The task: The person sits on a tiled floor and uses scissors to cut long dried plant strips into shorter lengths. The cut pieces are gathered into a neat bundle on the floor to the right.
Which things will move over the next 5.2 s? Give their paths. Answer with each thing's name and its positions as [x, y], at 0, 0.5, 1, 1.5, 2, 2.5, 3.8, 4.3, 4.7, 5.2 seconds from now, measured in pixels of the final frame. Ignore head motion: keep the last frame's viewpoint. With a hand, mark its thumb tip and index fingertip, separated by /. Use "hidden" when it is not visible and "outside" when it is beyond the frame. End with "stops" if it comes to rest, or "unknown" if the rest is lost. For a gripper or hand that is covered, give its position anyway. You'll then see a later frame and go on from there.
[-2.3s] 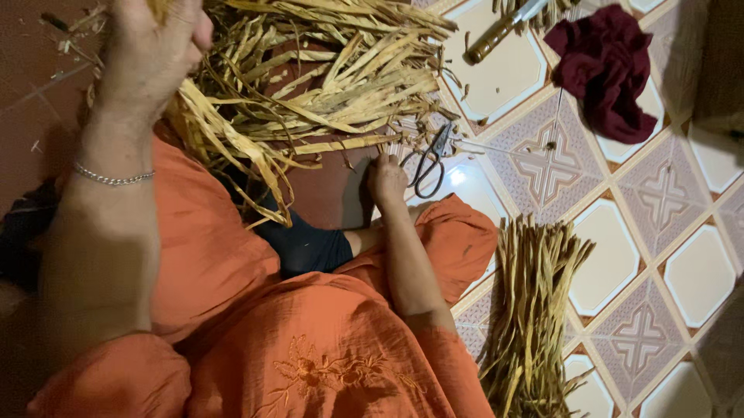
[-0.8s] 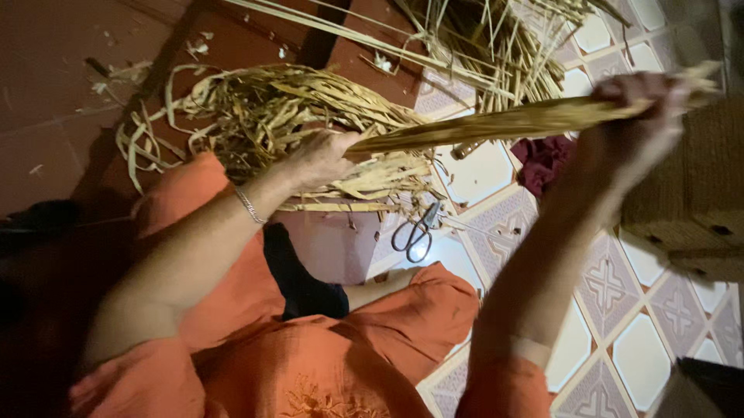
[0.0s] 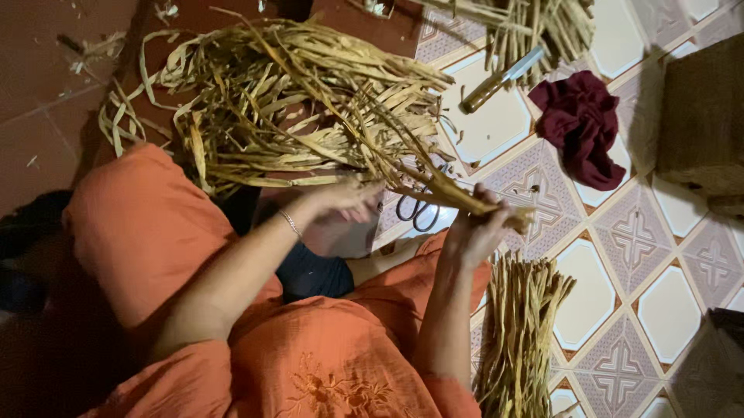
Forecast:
black metal scissors: [423, 204] [423, 204] [423, 204] [423, 204] [429, 183] [445, 173] [401, 157] [404, 162] [410, 159] [402, 171]
bunch of long dried plant strips: [407, 172] [361, 195] [333, 161] [317, 114] [328, 105] [328, 96] [333, 116] [327, 119] stops
left hand: [387, 182]/[378, 202] [346, 129]/[359, 141] [337, 58]/[347, 63] [371, 80]/[366, 83] [367, 86]/[371, 76] [369, 77]/[362, 75] [380, 81]/[375, 94] [373, 104]/[375, 94] [363, 114]/[365, 106] [362, 115]/[365, 108]
right hand: [515, 210]/[496, 198] [435, 285]/[426, 285] [342, 278]/[343, 270] [357, 226]/[363, 208] [423, 181]/[437, 177] [440, 165]/[452, 167] [417, 162]/[400, 136] [421, 168]/[405, 139] [422, 165]/[408, 144] [421, 176]/[401, 148]

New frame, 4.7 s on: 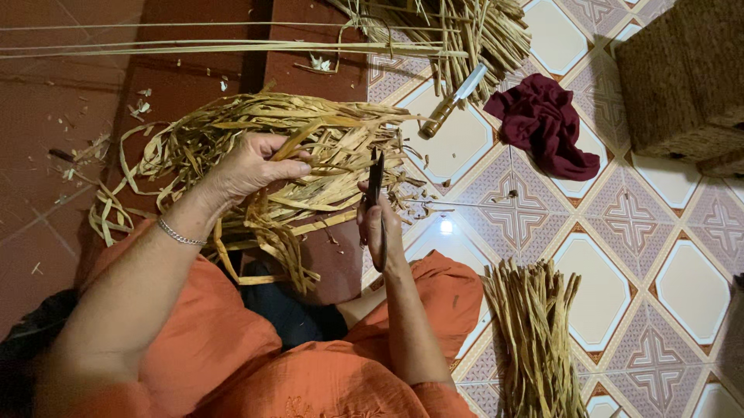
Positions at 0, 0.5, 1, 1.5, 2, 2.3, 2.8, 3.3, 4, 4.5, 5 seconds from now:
black metal scissors: [374, 200] [369, 213] [383, 213] [356, 214] [382, 211] [377, 207] [381, 204] [365, 201] [376, 216] [323, 216] [342, 213]
bunch of long dried plant strips: [267, 186] [267, 187] [267, 189] [270, 192] [264, 190] [255, 183] [246, 184] [243, 187] [246, 187] [252, 194] [253, 196]
left hand: [304, 170]/[307, 161] [303, 171]/[306, 163] [303, 178]/[306, 172] [315, 177]/[311, 174] [306, 176]/[310, 173] [289, 167]/[294, 177] [279, 174]/[291, 177] [267, 187]/[281, 190] [286, 177]/[291, 168] [292, 189]/[301, 176] [292, 165]/[309, 176]
right hand: [376, 207]/[363, 187] [377, 218]/[358, 192] [390, 213]/[364, 204] [335, 221]/[361, 184] [391, 208]/[362, 200] [392, 204]/[366, 186] [392, 201]/[364, 196] [375, 190]/[346, 181] [384, 223]/[364, 197] [349, 207]/[303, 212] [359, 208]/[327, 229]

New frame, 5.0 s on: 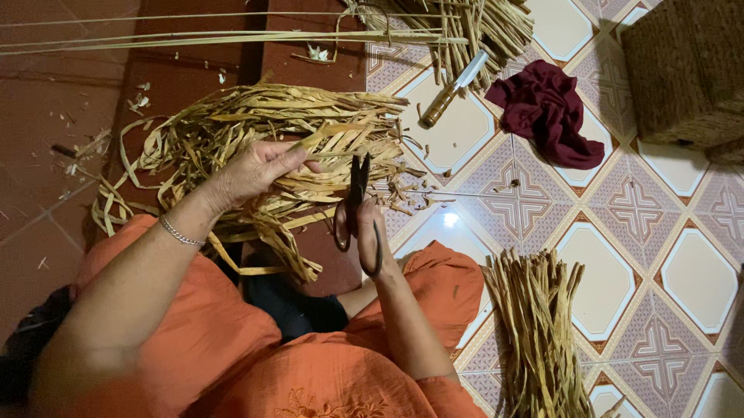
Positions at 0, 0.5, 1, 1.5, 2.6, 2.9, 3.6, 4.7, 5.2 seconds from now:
black metal scissors: [357, 204] [365, 196] [412, 200] [390, 224] [367, 265] stops
bunch of long dried plant strips: [262, 188] [263, 187] [252, 177] [255, 181] [584, 357] [521, 395] hidden hidden hidden
left hand: [302, 154]/[320, 166] [307, 166]/[317, 175] [297, 157]/[299, 132] [262, 113]/[267, 111] [269, 186]/[270, 150] [274, 191]/[276, 161] [292, 180]/[281, 153] [314, 209]/[321, 205] [352, 245]/[342, 249]
right hand: [374, 199]/[340, 222] [372, 202]/[348, 200] [396, 194]/[413, 193] [379, 220]/[400, 207] [629, 403]/[628, 394] outside outside [350, 221]/[349, 227] [362, 216]/[352, 215]

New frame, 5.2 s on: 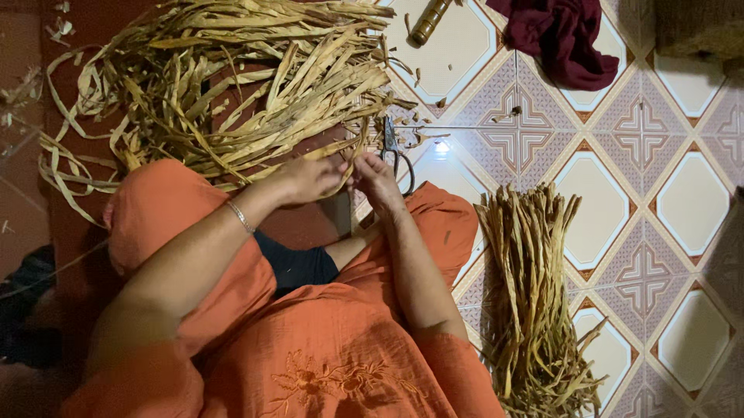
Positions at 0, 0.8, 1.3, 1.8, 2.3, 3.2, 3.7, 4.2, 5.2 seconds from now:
black metal scissors: [393, 154] [390, 158] [387, 143] [364, 179] [398, 173] [384, 171] [371, 174] [371, 176] [396, 164]
handful of dried plant strips: [305, 160] [295, 160] [298, 146] [305, 154] [306, 153] [310, 158] [314, 156] [314, 158] [305, 143]
left hand: [341, 182]/[330, 187] [347, 130]/[348, 134] [350, 119]/[347, 125] [360, 136]/[358, 141] [351, 133]/[346, 132] [355, 160]/[351, 145] [371, 146]/[366, 141] [370, 151]/[366, 156] [344, 137]/[344, 140]
right hand: [351, 144]/[338, 143] [384, 163]/[404, 150] [376, 149]/[376, 129] [352, 171]/[354, 152] [409, 148]/[380, 152] [377, 154]/[367, 150] [358, 174]/[371, 154] [359, 173]/[364, 166] [391, 135]/[372, 147]

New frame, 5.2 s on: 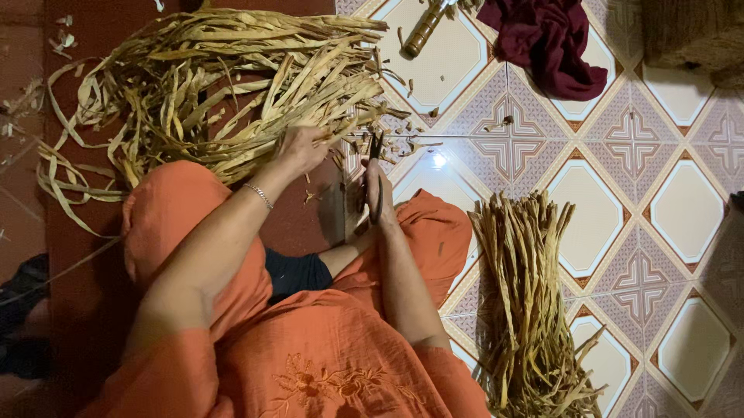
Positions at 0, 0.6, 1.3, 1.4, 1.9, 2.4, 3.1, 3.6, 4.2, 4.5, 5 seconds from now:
black metal scissors: [375, 170] [375, 169] [357, 174] [366, 175] [376, 171] [365, 160] [365, 174] [363, 174] [385, 176] [379, 178] [372, 171]
handful of dried plant strips: [291, 151] [294, 158] [301, 160] [302, 161] [292, 113] [306, 120] [305, 160] [304, 160] [304, 158] [299, 167] [304, 168]
left hand: [328, 145]/[328, 147] [340, 156]/[329, 155] [354, 148]/[351, 149] [352, 149]/[349, 152] [331, 89]/[333, 87] [361, 93]/[348, 93] [361, 146]/[346, 149] [359, 145]/[344, 144] [352, 144]/[344, 137] [337, 153]/[338, 155] [368, 155]/[352, 154]
right hand: [370, 141]/[354, 154] [367, 151]/[358, 155] [354, 161]/[342, 164] [368, 157]/[349, 165] [389, 139]/[359, 151] [365, 136]/[346, 141] [360, 162]/[353, 163] [359, 158]/[347, 165] [401, 144]/[365, 159] [385, 143]/[361, 162] [364, 149]/[356, 151]

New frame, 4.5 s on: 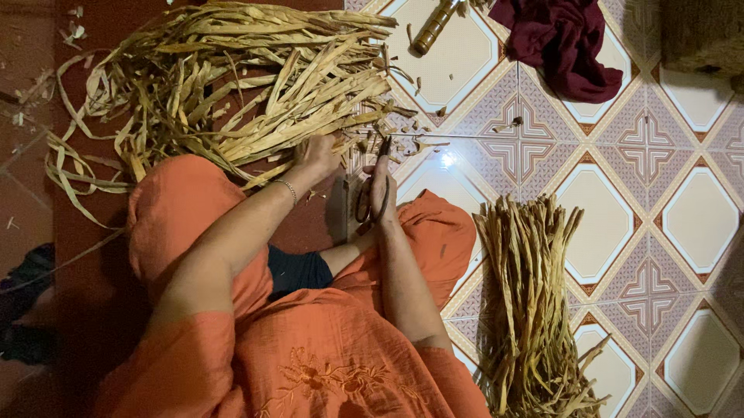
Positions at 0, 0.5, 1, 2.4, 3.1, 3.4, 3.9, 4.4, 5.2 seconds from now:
black metal scissors: [378, 176] [370, 169] [362, 171] [371, 153] [360, 164] [359, 165] [357, 168] [359, 168] [368, 164]
handful of dried plant strips: [298, 163] [302, 164] [305, 160] [291, 126] [305, 154] [301, 154] [300, 152] [301, 157] [264, 143]
left hand: [337, 150]/[338, 151] [367, 152]/[352, 150] [364, 142]/[357, 139] [341, 116]/[332, 95] [362, 139]/[352, 135] [358, 141]/[349, 130] [356, 137]/[347, 117] [358, 145]/[353, 133] [306, 118]/[307, 113]
right hand: [385, 141]/[360, 159] [362, 146]/[355, 148] [356, 154]/[351, 158] [370, 127]/[351, 127] [350, 153]/[352, 148] [351, 153]/[348, 156] [358, 152]/[337, 152] [356, 159]/[346, 160] [348, 151]/[354, 151]

